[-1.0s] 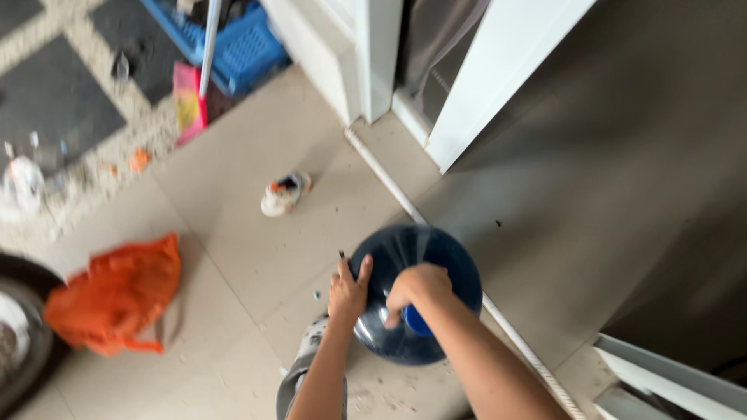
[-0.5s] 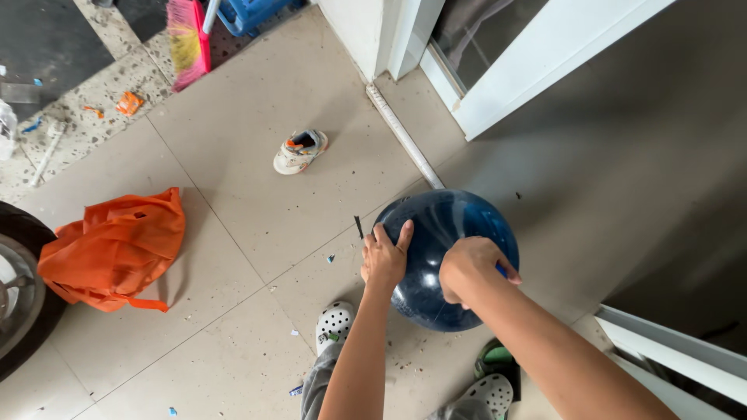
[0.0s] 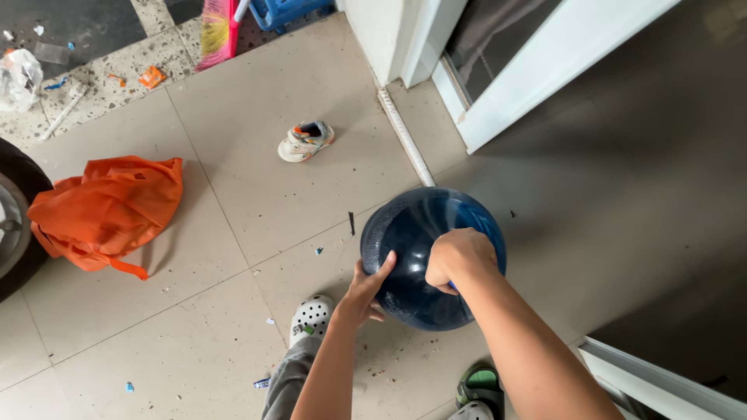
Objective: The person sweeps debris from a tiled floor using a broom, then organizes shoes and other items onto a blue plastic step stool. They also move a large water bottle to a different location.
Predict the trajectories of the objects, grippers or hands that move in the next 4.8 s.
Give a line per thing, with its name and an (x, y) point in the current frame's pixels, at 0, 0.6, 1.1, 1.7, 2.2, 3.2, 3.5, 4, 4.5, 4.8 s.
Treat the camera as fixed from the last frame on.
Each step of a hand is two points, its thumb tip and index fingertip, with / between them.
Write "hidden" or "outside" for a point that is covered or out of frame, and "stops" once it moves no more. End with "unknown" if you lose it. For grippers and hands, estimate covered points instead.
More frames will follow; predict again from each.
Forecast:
large blue water bottle: (432, 257) (467, 316) (497, 368) (481, 330) (463, 304) (614, 268) (665, 225) (739, 252) outside outside
left hand: (394, 255)/(363, 257) (469, 408)/(414, 313) outside/(509, 349) (443, 369)/(385, 293) (424, 344)/(380, 299) (577, 336)/(515, 280) (652, 303)/(587, 248) (639, 295)/(698, 199) (693, 359)/outside (693, 405)/(723, 338)
right hand: (463, 287)/(467, 281) outside/(532, 414) outside (463, 358)/(451, 371) (472, 360)/(487, 339) (636, 305)/(705, 252) (685, 265)/outside (711, 251)/outside (743, 326)/outside outside

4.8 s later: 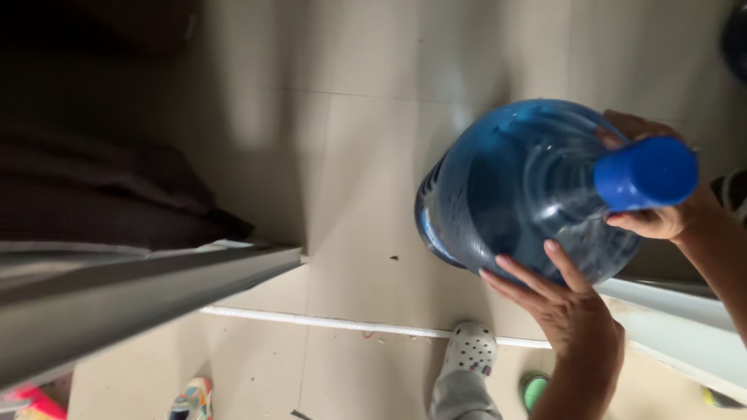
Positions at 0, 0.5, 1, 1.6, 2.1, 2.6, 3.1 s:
large blue water bottle: (531, 192) (536, 174) (557, 143) (574, 110) (584, 114) (602, 155) (597, 176)
left hand: (587, 292)/(534, 237) (519, 209)/(504, 162) (524, 182)/(524, 102) (583, 169)/(556, 125) (553, 186)/(560, 144) (580, 192)/(605, 149) (566, 216)/(583, 180)
right hand: (599, 220)/(615, 144) (588, 216)/(617, 200) (543, 171)/(609, 167) (648, 140)/(676, 108) (623, 106)/(682, 102) (647, 171)/(705, 149) (629, 199)/(687, 224)

